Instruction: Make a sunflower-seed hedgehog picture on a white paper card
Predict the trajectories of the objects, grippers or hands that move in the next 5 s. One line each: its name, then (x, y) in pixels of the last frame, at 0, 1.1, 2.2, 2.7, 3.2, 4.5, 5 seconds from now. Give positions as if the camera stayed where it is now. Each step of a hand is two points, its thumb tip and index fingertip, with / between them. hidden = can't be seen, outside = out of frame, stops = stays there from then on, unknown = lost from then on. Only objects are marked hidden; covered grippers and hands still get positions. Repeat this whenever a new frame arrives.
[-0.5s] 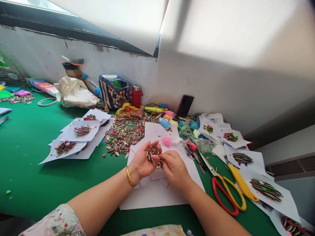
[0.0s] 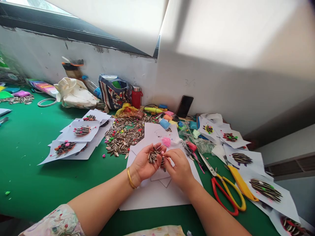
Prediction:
striped sunflower seed: (163, 156) (171, 157) (168, 152) (167, 160) (165, 159) hidden hidden
left hand: (155, 145)/(159, 144) (156, 146)/(158, 142) (163, 148)/(165, 148) (159, 148)/(160, 147) (159, 148)/(160, 147) (162, 148)/(165, 154) (169, 157)/(164, 162)
right hand: (166, 158)/(163, 157) (172, 155)/(172, 157) (171, 154)/(171, 154) (170, 160)/(168, 161) (168, 159)/(168, 161) (169, 158)/(166, 157) (171, 157)/(170, 159)

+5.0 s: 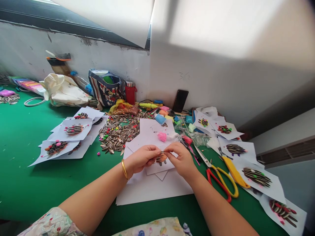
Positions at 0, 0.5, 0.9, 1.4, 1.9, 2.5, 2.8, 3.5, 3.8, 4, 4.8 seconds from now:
handful of sunflower seeds: hidden hidden hidden hidden (148, 149) (151, 155) (144, 146) (144, 146) (144, 146) (144, 146) (152, 155)
striped sunflower seed: hidden hidden hidden hidden hidden (162, 149) (167, 150) (162, 158) (162, 159) (161, 159) hidden
left hand: (164, 151)/(159, 157) (156, 142)/(156, 147) (156, 142)/(156, 147) (154, 142)/(156, 146) (147, 138)/(153, 139) (152, 139)/(163, 145) (145, 137)/(149, 139) (145, 137)/(148, 140) (145, 138)/(148, 140) (145, 138)/(148, 140) (150, 139)/(161, 142)
right hand: (166, 152)/(165, 153) (168, 155)/(168, 158) (165, 156)/(165, 158) (164, 156)/(164, 157) (167, 151)/(165, 152) (167, 150)/(163, 149) (170, 151)/(167, 150) (166, 158)/(163, 160) (165, 158)/(163, 160) (164, 158)/(163, 161) (162, 153)/(157, 151)

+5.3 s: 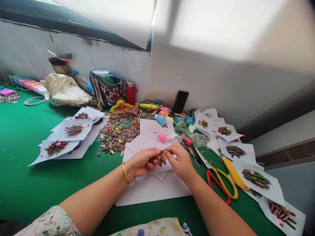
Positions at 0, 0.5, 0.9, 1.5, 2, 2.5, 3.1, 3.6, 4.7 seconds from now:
left hand: (162, 151)/(161, 154) (163, 153)/(160, 157) (158, 147)/(157, 150) (155, 144)/(154, 146) (155, 145)/(154, 146) (154, 144)/(154, 145) (150, 139)/(163, 146) (162, 150)/(158, 154) (156, 144)/(155, 148)
right hand: (166, 151)/(163, 153) (165, 153)/(163, 155) (168, 156)/(168, 158) (168, 151)/(167, 154) (166, 152)/(164, 154) (165, 151)/(164, 154) (162, 152)/(157, 150) (165, 152)/(164, 151) (166, 154)/(166, 156)

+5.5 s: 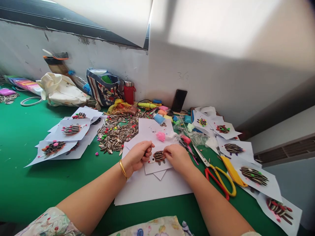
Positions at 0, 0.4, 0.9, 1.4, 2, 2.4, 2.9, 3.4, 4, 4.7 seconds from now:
handful of sunflower seeds: hidden hidden hidden hidden hidden (145, 151) (147, 152) (148, 155) stops
left hand: (154, 144)/(153, 146) (153, 143)/(152, 146) (153, 143)/(153, 146) (154, 143)/(153, 146) (153, 143)/(153, 146) (151, 141)/(152, 145) (145, 138)/(154, 139) (146, 139)/(157, 141) (148, 139)/(159, 142) (156, 147)/(159, 146)
right hand: (166, 153)/(165, 155) (167, 153)/(163, 154) (165, 152)/(162, 153) (166, 152)/(162, 152) (166, 152)/(163, 154) (165, 152)/(163, 155) (159, 153)/(156, 151) (151, 158)/(152, 154) (158, 153)/(155, 152) (182, 141)/(181, 141)

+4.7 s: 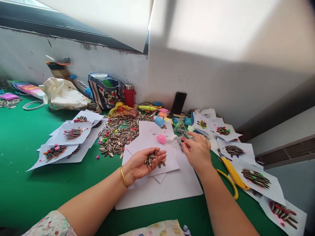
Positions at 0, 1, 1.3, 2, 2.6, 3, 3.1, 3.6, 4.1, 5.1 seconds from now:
handful of sunflower seeds: (150, 159) (145, 156) hidden hidden hidden (144, 152) (143, 152) (147, 155) (142, 151) (143, 152)
left hand: (157, 150)/(160, 149) (154, 144)/(155, 149) (149, 141)/(151, 145) (150, 142)/(152, 146) (150, 141)/(152, 146) (149, 142)/(151, 145) (148, 142)/(150, 144) (148, 141)/(157, 143) (144, 140)/(149, 141) (144, 141)/(148, 141)
right hand: (182, 143)/(182, 143) (170, 153)/(168, 154) (171, 156)/(168, 158) (168, 157)/(166, 158) (166, 156)/(163, 157) (166, 156)/(163, 158) (166, 156)/(164, 157) (163, 155)/(160, 152) (170, 154)/(170, 157) (166, 157)/(165, 160)

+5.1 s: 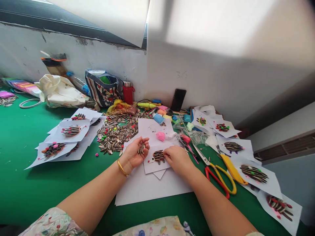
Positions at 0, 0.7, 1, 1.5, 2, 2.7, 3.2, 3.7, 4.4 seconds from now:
handful of sunflower seeds: (142, 149) (145, 150) (149, 157) (150, 156) (150, 155) (149, 156) (142, 149) stops
striped sunflower seed: hidden hidden hidden hidden hidden (156, 153) (168, 153) (166, 157) (164, 157)
left hand: (143, 138)/(147, 139) (143, 136)/(153, 137) (149, 140)/(161, 143) (150, 139)/(161, 144) (149, 138)/(161, 142) (149, 138)/(162, 142) (142, 137)/(149, 138) stops
right hand: (165, 154)/(164, 157) (164, 152)/(162, 152) (156, 157)/(151, 151) (160, 154)/(157, 153) (166, 150)/(162, 149) (160, 156)/(157, 155) (171, 153)/(169, 154) (169, 156)/(168, 158) (167, 156)/(165, 158)

